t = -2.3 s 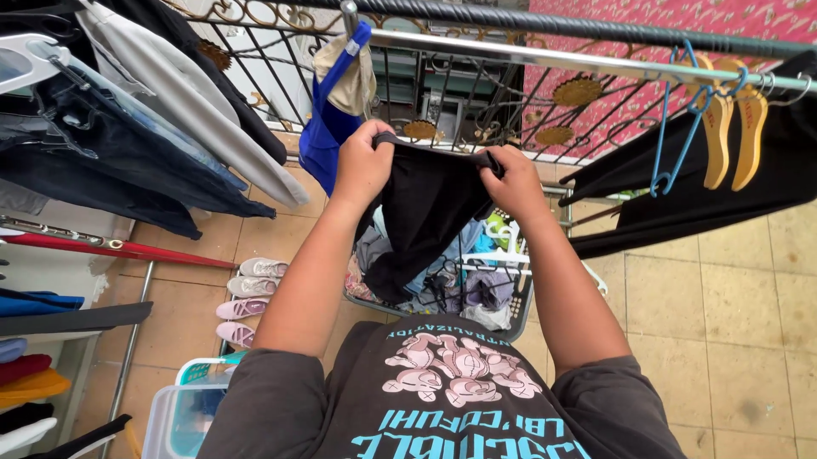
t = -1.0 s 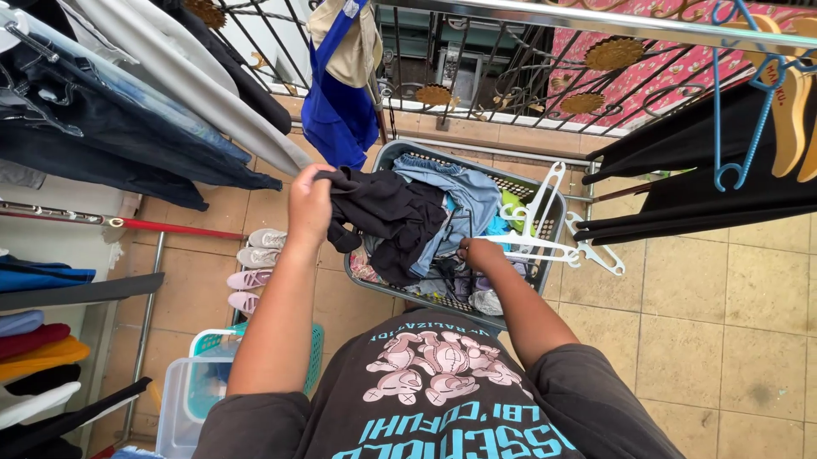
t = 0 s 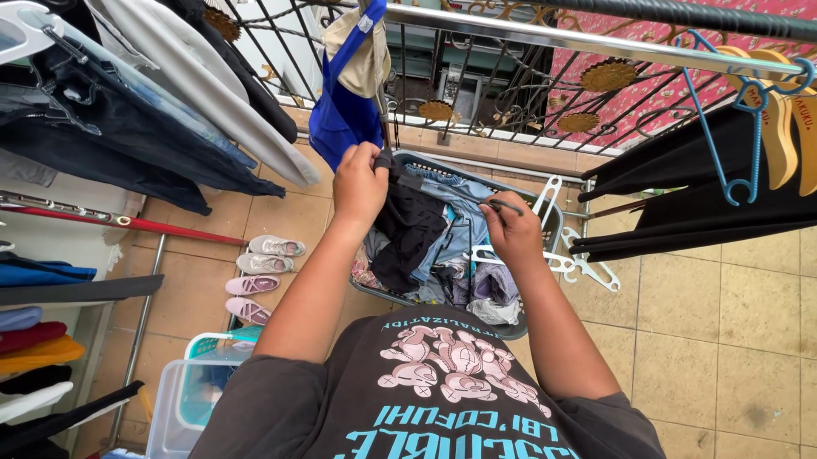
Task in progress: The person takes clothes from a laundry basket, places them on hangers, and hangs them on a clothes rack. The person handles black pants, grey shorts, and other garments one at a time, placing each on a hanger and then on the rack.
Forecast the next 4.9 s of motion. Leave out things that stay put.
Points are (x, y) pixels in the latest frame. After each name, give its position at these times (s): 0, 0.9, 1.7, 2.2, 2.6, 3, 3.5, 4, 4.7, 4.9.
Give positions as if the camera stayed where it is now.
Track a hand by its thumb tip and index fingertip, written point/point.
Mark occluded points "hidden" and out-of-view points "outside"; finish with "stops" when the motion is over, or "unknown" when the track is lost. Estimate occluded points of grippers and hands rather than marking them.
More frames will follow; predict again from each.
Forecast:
black garment: (405, 223) (401, 231) (399, 251) (420, 200) (421, 207) (413, 207) (416, 214) (411, 244) stops
black plastic hanger: (466, 198) (457, 214) (451, 217) (481, 209) (485, 210) (493, 212) (493, 214) (487, 214) (488, 212) (482, 209)
left hand: (378, 164)/(378, 163) (382, 167)/(386, 171) (423, 202)/(429, 185) (394, 176)/(391, 155) (392, 154)/(395, 149) (380, 149)/(379, 148) (388, 167)/(387, 155) (434, 203)/(437, 192) (442, 190)/(443, 190) (451, 193)/(451, 192)
right hand: (484, 203)/(486, 209) (478, 218)/(481, 221) (460, 209)/(453, 214) (496, 197)/(486, 203) (504, 200)/(499, 205) (521, 205)/(511, 214) (519, 205)/(510, 212) (508, 208)/(504, 214) (507, 206)/(504, 212) (498, 209)/(498, 210)

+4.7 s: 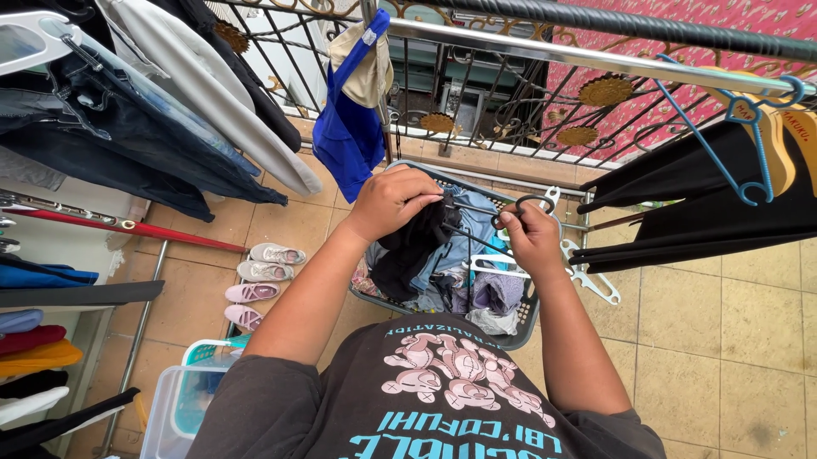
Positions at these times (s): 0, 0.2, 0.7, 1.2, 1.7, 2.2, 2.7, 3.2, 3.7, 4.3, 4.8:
black garment: (411, 245) (411, 249) (403, 257) (446, 204) (434, 244) (422, 236) (418, 249) (428, 235) (435, 242) (436, 232) (433, 230)
black plastic hanger: (485, 219) (479, 217) (480, 216) (561, 186) (513, 188) (466, 170) (453, 194) (443, 192) (440, 196) (426, 185) (426, 187)
left hand: (440, 197)/(441, 196) (449, 199)/(448, 198) (467, 210)/(469, 202) (410, 163)/(418, 153) (484, 199)/(488, 168) (451, 175)/(434, 179) (450, 200)/(421, 204) (420, 190)/(395, 200) (429, 198)/(411, 196) (414, 181)/(389, 197) (414, 181)/(387, 197)
right hand: (504, 213)/(501, 219) (495, 217)/(495, 218) (460, 222)/(468, 203) (548, 185)/(555, 177) (505, 192)/(514, 182) (480, 218)/(478, 212) (460, 214)/(457, 206) (504, 200)/(503, 191) (507, 190)/(507, 180) (511, 204)/(513, 198) (488, 230)/(489, 231)

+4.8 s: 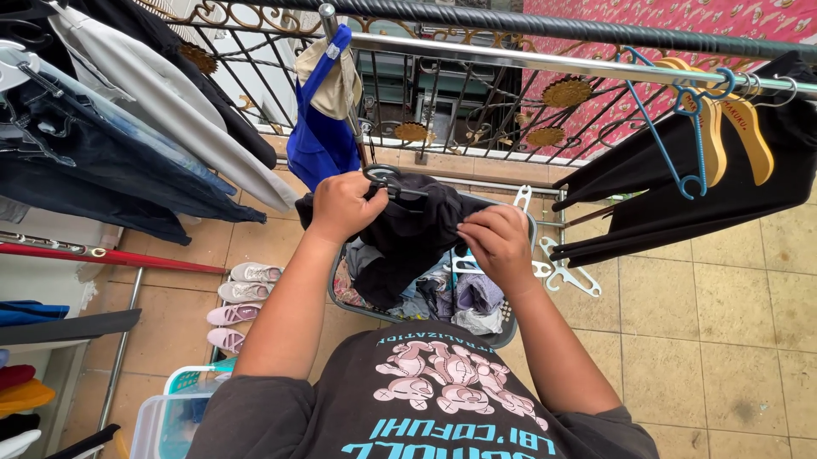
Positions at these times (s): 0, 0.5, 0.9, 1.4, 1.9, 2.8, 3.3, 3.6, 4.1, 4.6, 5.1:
black garment: (408, 233) (417, 238) (424, 236) (432, 238) (446, 205) (478, 234) (567, 172) (628, 154) (677, 175) (614, 204) (590, 187)
black plastic hanger: (398, 193) (413, 191) (453, 185) (459, 174) (505, 135) (525, 169) (618, 120) (719, 110) (778, 121) (658, 118) (632, 109)
left hand: (386, 188)/(361, 205) (404, 193)/(376, 204) (390, 191)/(385, 183) (393, 186)/(396, 168) (409, 160)/(358, 115) (462, 202)/(462, 193) (622, 194)/(622, 192) (730, 256)/(721, 210) (654, 222)/(627, 182) (581, 212)/(578, 196) (492, 264)/(490, 258)
right hand: (460, 229)/(462, 230) (476, 215)/(471, 205) (495, 209)/(496, 202) (504, 195)/(506, 186) (515, 150)/(516, 155) (543, 169)/(559, 163) (633, 163)/(633, 133) (729, 184)/(726, 140) (801, 206)/(791, 160) (674, 176)/(659, 147) (644, 155)/(627, 133)

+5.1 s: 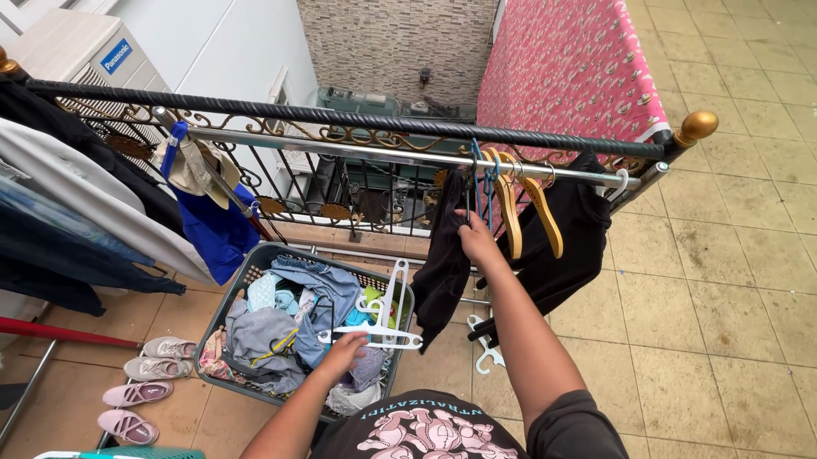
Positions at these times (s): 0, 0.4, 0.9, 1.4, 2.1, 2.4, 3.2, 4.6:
black garment: (444, 261) (449, 235) (444, 230) stops
black plastic hanger: (467, 194) (470, 195) hidden hidden (393, 193) stops
light blue denim pants: (322, 291) (322, 291) (322, 291) (322, 291) (322, 291) (322, 291) (317, 291) (290, 313)
black plastic hanger: (325, 319) (325, 319) (325, 319) (325, 319) (281, 336) (266, 315) (279, 316) (284, 271)
left hand: (363, 337)/(368, 332) (328, 369)/(334, 364) (320, 367)/(326, 363) (276, 353)/(286, 350) (250, 358)/(254, 345) (241, 356)/(247, 342) (283, 335)/(291, 301) (240, 362)/(250, 356)
right hand: (461, 231)/(452, 213) (463, 240)/(480, 215) (407, 362)/(408, 331) (347, 373)/(355, 349) (309, 365)/(311, 348) (313, 327)/(305, 310) (325, 324)/(331, 328) (306, 301)/(321, 306)

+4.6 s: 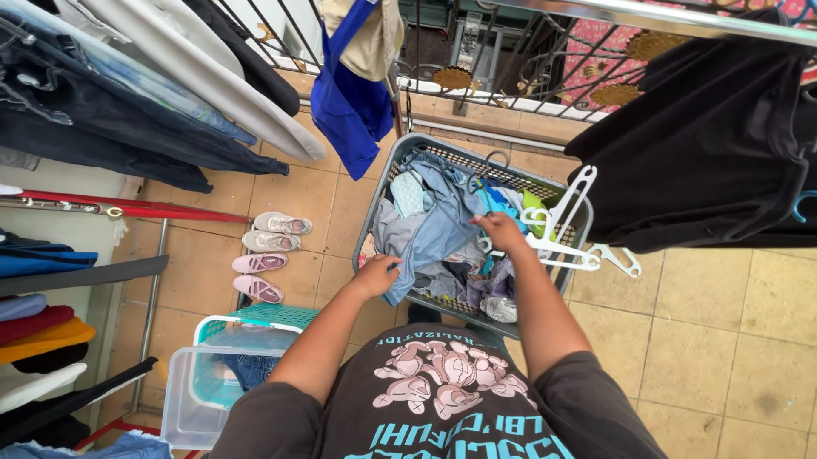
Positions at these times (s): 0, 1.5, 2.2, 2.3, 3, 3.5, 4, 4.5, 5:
light blue denim pants: (440, 219) (501, 229) (472, 222) (473, 231) (480, 244) (461, 232) (461, 229) (463, 220) (454, 215)
black plastic hanger: (483, 194) (611, 179) (536, 173) (537, 168) (550, 211) (618, 226) (608, 235) (577, 244) (511, 231)
left hand: (397, 270)/(401, 262) (480, 258)/(479, 239) (457, 210)/(458, 205) (465, 210)/(464, 208) (483, 252)/(477, 225) (450, 198)/(444, 201) (461, 210)/(450, 221) (456, 197)/(456, 205) (434, 186)/(423, 172)
right hand: (471, 213)/(480, 217) (587, 228)/(563, 249) (548, 224)/(552, 201) (540, 221)/(541, 205) (563, 210)/(536, 208) (619, 256)/(586, 246) (590, 269)/(558, 256) (574, 273)/(543, 259) (515, 233)/(509, 234)

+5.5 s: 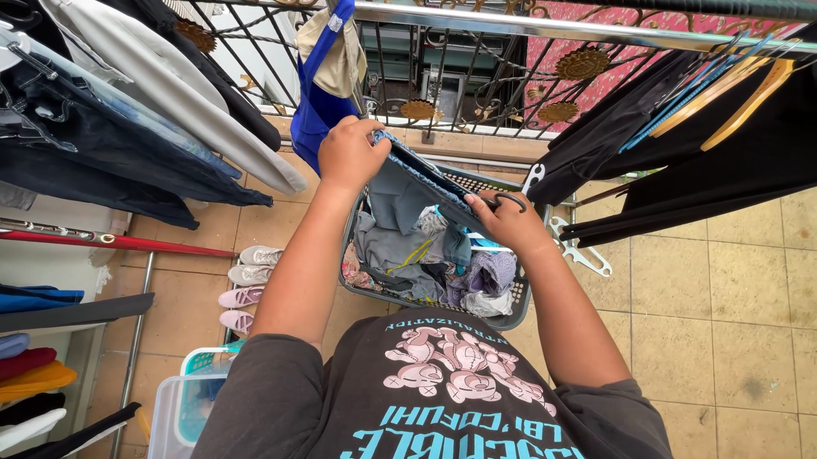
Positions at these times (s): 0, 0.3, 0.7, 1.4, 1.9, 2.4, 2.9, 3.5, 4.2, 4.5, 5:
black garment: (600, 128) (600, 128) (600, 128) (600, 128) (600, 128) (600, 128) (600, 128) (600, 128) (680, 179) (712, 155) (729, 149)
light blue denim pants: (415, 191) (427, 201) (455, 205) (473, 183) (516, 159) (588, 151) (619, 155) (641, 150) (661, 144) (689, 146) (666, 131)
black plastic hanger: (466, 194) (469, 192) (473, 164) (477, 148) (544, 103) (621, 94) (709, 60) (703, 48) (733, 55) (733, 58) (742, 52)
bunch of wooden and blue hangers: (715, 94) (715, 94) (715, 94) (715, 94) (715, 94) (715, 94) (753, 89) (729, 74) (746, 80) (780, 82) (795, 80)
left hand: (379, 143)/(382, 130) (411, 156)/(410, 143) (428, 173)/(428, 153) (414, 176)/(420, 170) (507, 194)/(514, 174) (589, 178)/(579, 161) (653, 166)/(639, 160) (678, 165)/(661, 157) (704, 157)/(686, 145) (725, 171)/(702, 156) (713, 155)/(688, 139)
right hand: (472, 193)/(475, 204) (460, 197)/(469, 202) (479, 168)/(490, 183) (531, 152)/(539, 141) (521, 187)/(524, 162) (614, 162)/(628, 144) (653, 147)/(670, 108) (648, 133)/(663, 125) (689, 130)/(692, 142) (717, 136)/(719, 148) (722, 139)/(730, 147)

